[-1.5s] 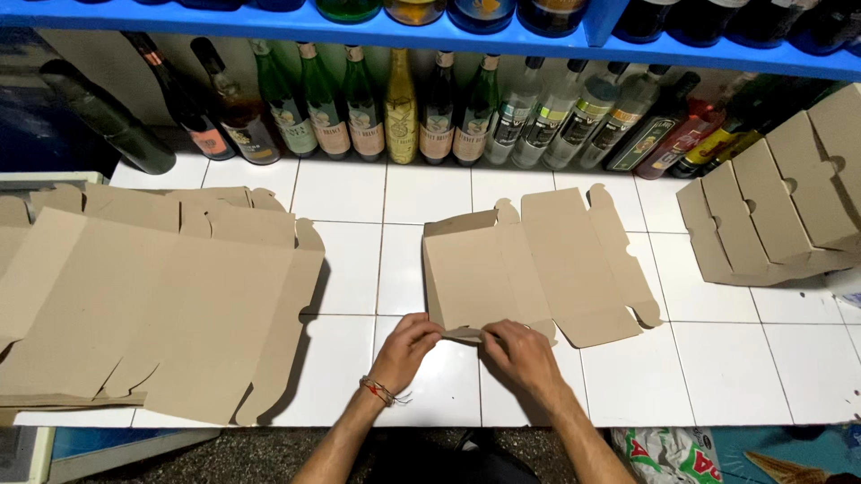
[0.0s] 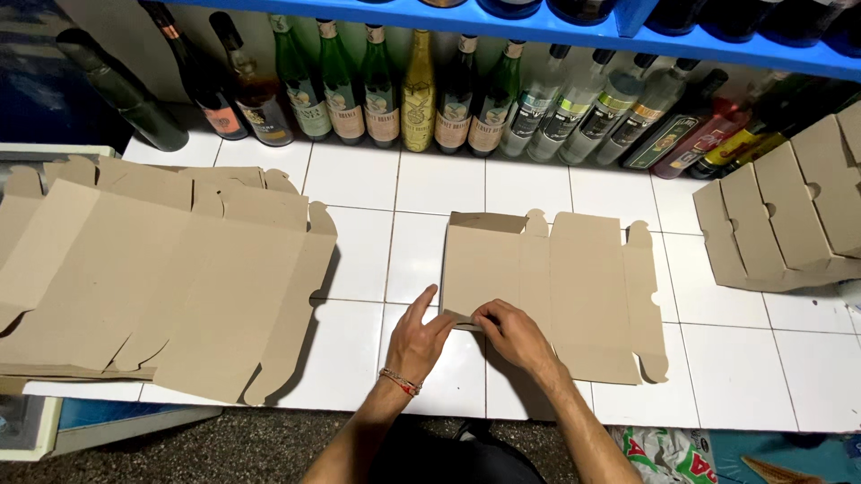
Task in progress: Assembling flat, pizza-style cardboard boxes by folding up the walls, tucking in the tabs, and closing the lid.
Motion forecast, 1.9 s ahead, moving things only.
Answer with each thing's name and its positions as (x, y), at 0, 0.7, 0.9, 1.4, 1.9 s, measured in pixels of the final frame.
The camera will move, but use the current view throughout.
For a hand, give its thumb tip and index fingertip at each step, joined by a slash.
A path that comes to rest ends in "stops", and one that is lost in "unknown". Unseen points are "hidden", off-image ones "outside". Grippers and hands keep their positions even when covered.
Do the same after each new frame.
flat brown cardboard box blank: (552, 293) (555, 291) (552, 292) (538, 292) (531, 302)
left hand: (450, 323)/(451, 319) (461, 331)/(460, 327) (464, 335)/(460, 331) (444, 331)/(435, 327) (473, 236)/(478, 210)
right hand: (480, 319)/(477, 319) (481, 341)/(476, 331) (473, 338)/(470, 332) (514, 355)/(514, 331) (520, 249)/(530, 232)

